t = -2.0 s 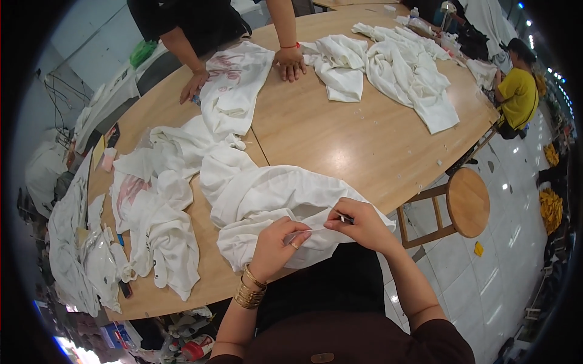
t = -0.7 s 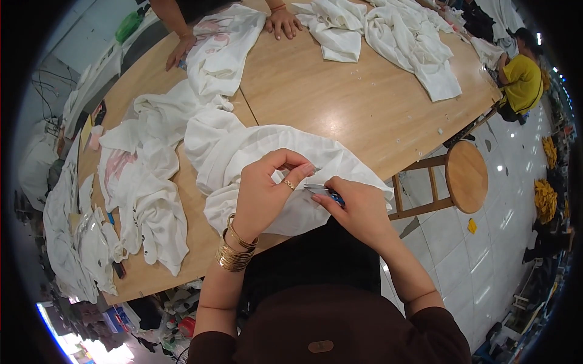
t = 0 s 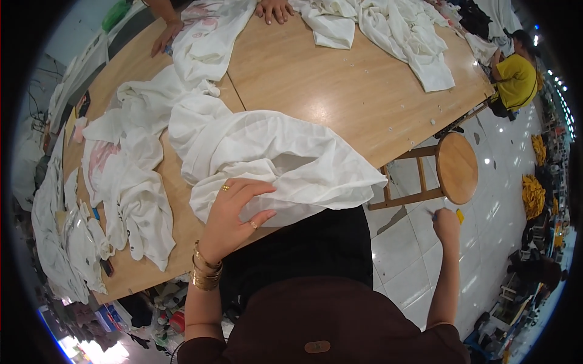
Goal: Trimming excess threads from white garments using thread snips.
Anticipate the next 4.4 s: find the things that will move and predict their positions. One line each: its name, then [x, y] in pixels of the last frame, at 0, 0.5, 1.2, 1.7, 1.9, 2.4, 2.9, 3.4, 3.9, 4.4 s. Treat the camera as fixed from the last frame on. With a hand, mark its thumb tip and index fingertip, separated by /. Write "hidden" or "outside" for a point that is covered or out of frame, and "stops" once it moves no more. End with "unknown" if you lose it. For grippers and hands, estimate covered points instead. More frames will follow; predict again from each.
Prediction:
blue-handled thread snips: [437, 217] [455, 189] [440, 191] [410, 229] [421, 215] [381, 173] [371, 172] [338, 205] [324, 207] [324, 206]
left hand: [274, 215]/[272, 191] [279, 206]/[275, 200] [279, 199]/[275, 192] [291, 200]/[287, 194] [289, 191]/[286, 186] [289, 194]/[288, 188] [294, 196]/[290, 194] stops
right hand: [428, 217]/[433, 216] [451, 181]/[451, 179] [428, 204]/[425, 204] [426, 240]/[421, 237] [412, 214]/[413, 213] [356, 192]/[352, 178] [348, 186]/[352, 182] [331, 205]/[326, 202] [314, 210]/[319, 217] [312, 210]/[311, 213]

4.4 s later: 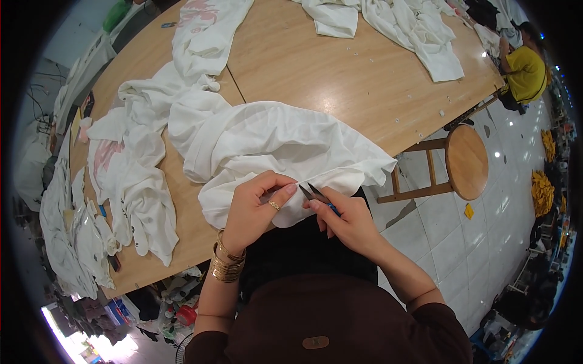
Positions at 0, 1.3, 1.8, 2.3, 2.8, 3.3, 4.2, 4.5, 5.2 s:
blue-handled thread snips: [325, 201] [336, 196] [330, 197] [330, 200] [326, 192] [332, 198] [344, 203] [345, 204] [368, 205]
plain white garment: [273, 151] [275, 151] [276, 150] [275, 151] [272, 146] [258, 148] [254, 149] [256, 150] [276, 151]
left hand: [292, 188]/[293, 187] [299, 191]/[299, 188] [301, 188]/[302, 186] [301, 190]/[302, 188] [297, 184]/[298, 182] [310, 189]/[311, 185] [314, 188]/[312, 184] [315, 191]/[313, 186] [306, 186]/[303, 182]
right hand: [313, 205]/[313, 208] [323, 202]/[329, 184] [319, 203]/[325, 189] [318, 204]/[325, 192] [312, 197]/[319, 185] [319, 181]/[323, 202] [330, 179]/[335, 201] [337, 178]/[342, 204] [365, 168]/[366, 200]

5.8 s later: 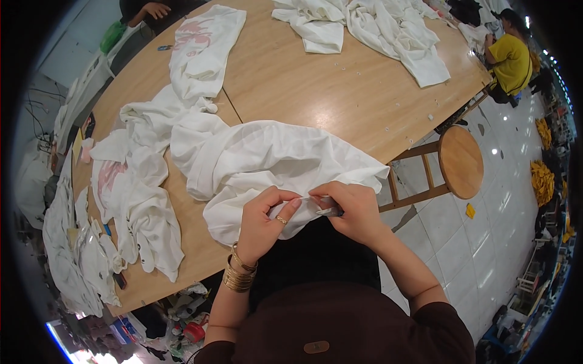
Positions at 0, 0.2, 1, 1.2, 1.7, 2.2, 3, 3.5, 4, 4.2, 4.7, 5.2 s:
blue-handled thread snips: [332, 208] [339, 202] [393, 185] [382, 193] [313, 214] [310, 208] [317, 212] [315, 202] [315, 204] [315, 204] [316, 204] [315, 211]
left hand: [297, 203]/[296, 199] [297, 204]/[295, 200] [277, 192]/[278, 191] [284, 193]/[286, 191] [283, 193]/[288, 193] unknown
right hand: [325, 201]/[317, 193] [328, 198]/[328, 194] [374, 192]/[377, 190] [370, 192]/[366, 176] [297, 220]/[298, 223] [295, 210]/[299, 224] [296, 205]/[299, 222] [298, 207]/[302, 211] [300, 208]/[301, 197] [300, 207]/[303, 197] [300, 207]/[305, 203] [299, 198]/[301, 211]

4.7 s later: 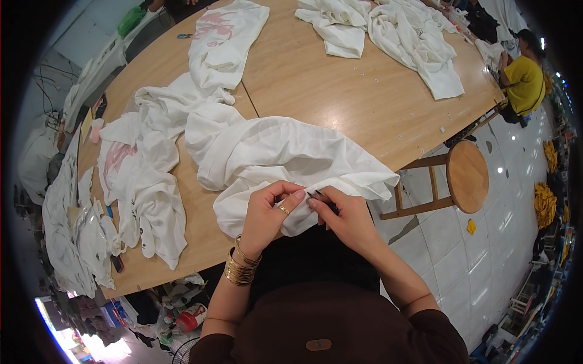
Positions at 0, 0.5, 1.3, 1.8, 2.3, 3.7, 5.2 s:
blue-handled thread snips: [327, 202] [326, 208] [328, 197] [328, 197] [326, 202] [333, 213] [323, 211]
right hand: [312, 203]/[316, 200] [312, 194]/[312, 208] [316, 198]/[320, 198] [316, 197]/[319, 199] [314, 201]/[315, 198] [321, 183]/[322, 211] [309, 214]/[321, 219]

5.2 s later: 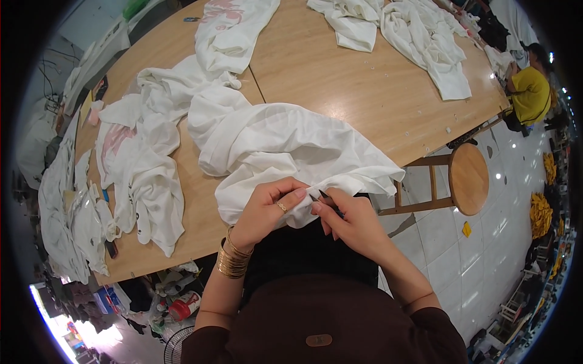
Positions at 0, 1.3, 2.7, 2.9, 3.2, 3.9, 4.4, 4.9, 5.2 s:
right hand: [316, 206]/[327, 212] [319, 209]/[327, 209] [318, 205]/[323, 205] [318, 205]/[323, 206] [318, 204]/[324, 207] [319, 197]/[316, 209] [320, 201]/[322, 202] [321, 196]/[318, 211] [327, 196]/[322, 207]

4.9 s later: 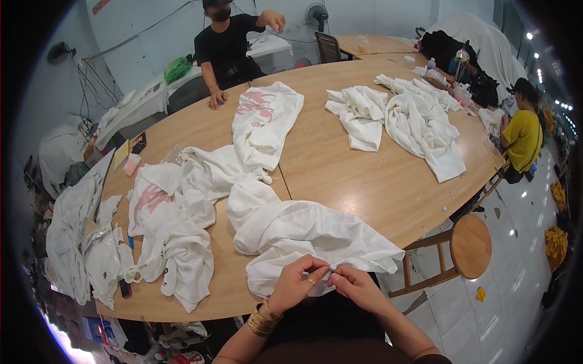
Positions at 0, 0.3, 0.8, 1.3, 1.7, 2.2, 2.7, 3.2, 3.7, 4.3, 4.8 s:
blue-handled thread snips: [339, 277] [343, 274] [344, 279] [341, 280] [341, 279] [359, 276] [354, 275] [362, 265] [352, 280] [348, 291] [347, 291]
right hand: [334, 273]/[331, 285] [339, 273]/[334, 282] [334, 280]/[334, 285] [332, 281]/[334, 288] [332, 280]/[333, 288] [336, 277]/[339, 266] [344, 276]/[345, 268] [348, 267]/[349, 267] [345, 283]/[340, 282] [340, 287]/[330, 289] [339, 287]/[330, 289]

